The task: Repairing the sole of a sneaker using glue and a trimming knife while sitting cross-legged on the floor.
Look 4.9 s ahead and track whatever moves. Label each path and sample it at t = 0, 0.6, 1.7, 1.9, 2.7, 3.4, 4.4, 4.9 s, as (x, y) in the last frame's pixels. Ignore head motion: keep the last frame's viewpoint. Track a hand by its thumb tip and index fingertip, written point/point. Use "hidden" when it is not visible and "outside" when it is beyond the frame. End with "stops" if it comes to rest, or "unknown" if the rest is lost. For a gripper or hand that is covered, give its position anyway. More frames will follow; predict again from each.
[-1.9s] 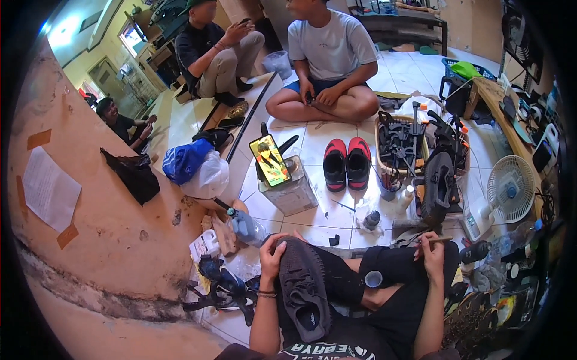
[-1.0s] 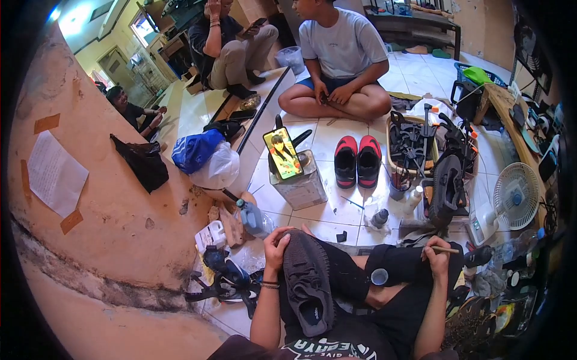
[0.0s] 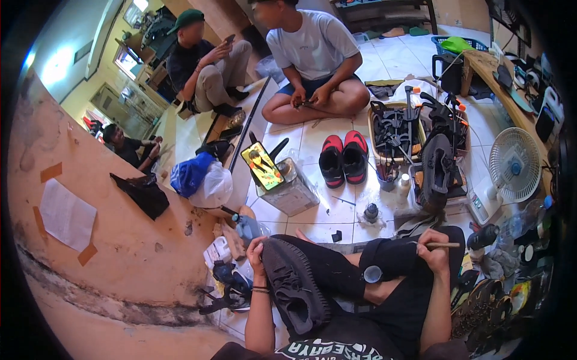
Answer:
dark grey knit sneaker: (293, 284) (294, 279) (299, 285) (291, 277) (282, 263) stops
wooden-handled knife: (436, 244) (439, 244) (435, 240) (377, 234) (282, 224) (281, 218) stops
left hand: (260, 245)/(266, 237) (265, 238)/(262, 224) (266, 247)/(279, 240) (267, 242)/(275, 232) (280, 241)/(283, 230) stops
right hand: (418, 247)/(422, 248) (425, 240)/(425, 249) (418, 237)/(421, 235) (370, 230)/(369, 233) (278, 223)/(282, 225) (275, 219)/(280, 221) (277, 221)/(279, 222) (275, 226)/(277, 225)

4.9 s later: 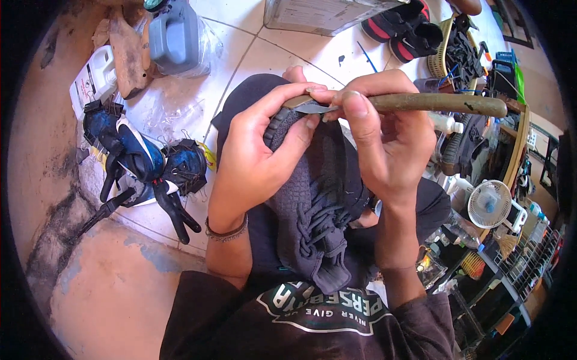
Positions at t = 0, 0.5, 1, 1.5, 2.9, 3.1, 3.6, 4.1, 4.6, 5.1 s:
dark grey knit sneaker: (308, 193) (312, 193) (310, 192) (309, 196) (277, 192) (283, 195) (311, 206) (310, 202) (311, 203) (314, 207)
wooden-handled knife: (397, 103) (400, 93) (401, 90) (464, 130) (394, 208) (398, 210) (443, 214) (395, 120) (394, 101) (383, 87)
left hand: (311, 120)/(316, 93) (310, 119)/(318, 92) (310, 120)/(316, 90) (301, 100)/(315, 96) (234, 66)/(282, 63) (240, 75)/(280, 68) (306, 119)/(319, 95) (309, 120)/(319, 91) stops
right hand: (346, 95)/(342, 87) (343, 92)/(342, 86) (353, 86)/(344, 82) (466, 126)/(449, 110) (383, 207)/(386, 206) (386, 207)/(387, 206) (440, 204)/(436, 209) (375, 113)/(375, 107) (360, 93)/(356, 92) (347, 83)/(352, 87)

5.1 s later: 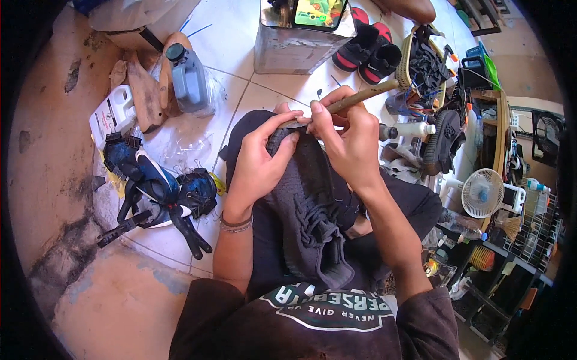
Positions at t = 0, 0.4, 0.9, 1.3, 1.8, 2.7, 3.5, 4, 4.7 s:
wooden-handled knife: (341, 104) (342, 112) (341, 114) (342, 115) (328, 100) (346, 108) (340, 109) (339, 105) (334, 104)
right hand: (315, 106)/(320, 109) (317, 111)/(322, 113) (317, 115)/(322, 113) (319, 114)/(321, 113) (301, 109)/(309, 107) (321, 107)/(324, 109) (316, 108)/(318, 109) stops

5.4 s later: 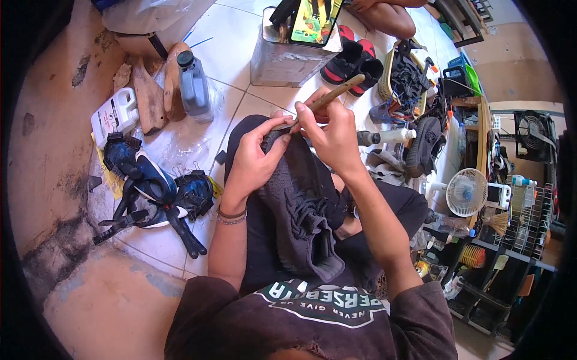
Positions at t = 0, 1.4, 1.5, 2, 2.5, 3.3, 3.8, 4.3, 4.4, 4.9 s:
dark grey knit sneaker: (298, 203) (299, 207) (299, 207) (299, 206) (286, 197) (305, 211) stops
wooden-handled knife: (319, 103) (327, 114) (327, 114) (374, 116) (400, 166) (402, 241) (397, 247) (424, 221) (414, 208) (403, 198)
left hand: (287, 136)/(290, 121) (289, 138)/(294, 121) (289, 138)/(293, 121) (287, 125)/(292, 124) (253, 123)/(266, 114) (368, 222)/(368, 215) (362, 226)/(360, 222) (302, 167)/(299, 174) (265, 146)/(267, 161) (211, 111)/(225, 123)
right hand: (301, 108)/(304, 111) (309, 112)/(311, 117) (309, 112)/(310, 117) (358, 111)/(356, 114) (393, 158)/(389, 160) (390, 232)/(397, 231) (381, 242)/(392, 241) (423, 216)/(420, 216) (414, 202)/(410, 203) (400, 193)/(398, 194)

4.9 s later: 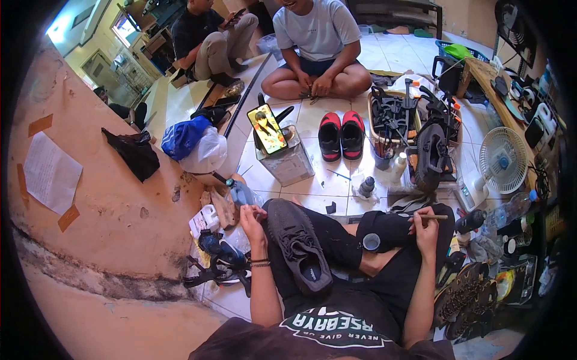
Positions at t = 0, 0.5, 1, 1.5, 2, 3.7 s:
wooden-handled knife: (424, 216) (420, 216) (418, 218) (419, 217) (362, 231) (358, 235)
left hand: (244, 204)/(254, 209) (244, 209)/(253, 215) (242, 210)/(255, 211) (256, 208)/(260, 209) (246, 210)/(251, 219) (248, 208)/(254, 211)
right hand: (416, 212)/(417, 215) (413, 214)/(414, 216) (411, 215)/(412, 217) (411, 214)/(412, 216) (361, 227)/(364, 224) (350, 237)/(355, 222)

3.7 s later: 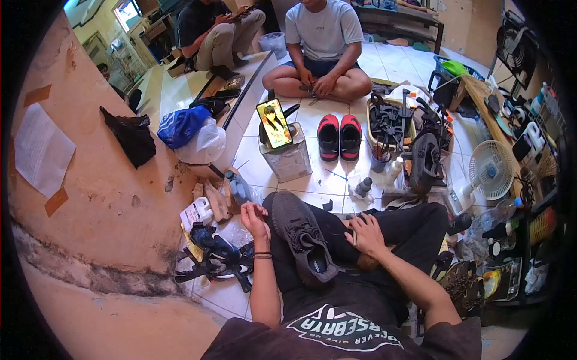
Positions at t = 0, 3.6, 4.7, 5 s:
dark grey knit sneaker: (303, 238) (303, 238) (357, 233) (367, 244)
wooden-handled knife: (354, 234) hidden (407, 197) (412, 192)
left hand: (248, 202)/(254, 206) (134, 269)/(153, 260) (371, 196)/(366, 184) (400, 210)/(399, 206)
right hand: (347, 235)/(352, 222) (505, 215)/(494, 216) (401, 199)/(397, 201) (415, 188)/(412, 193)

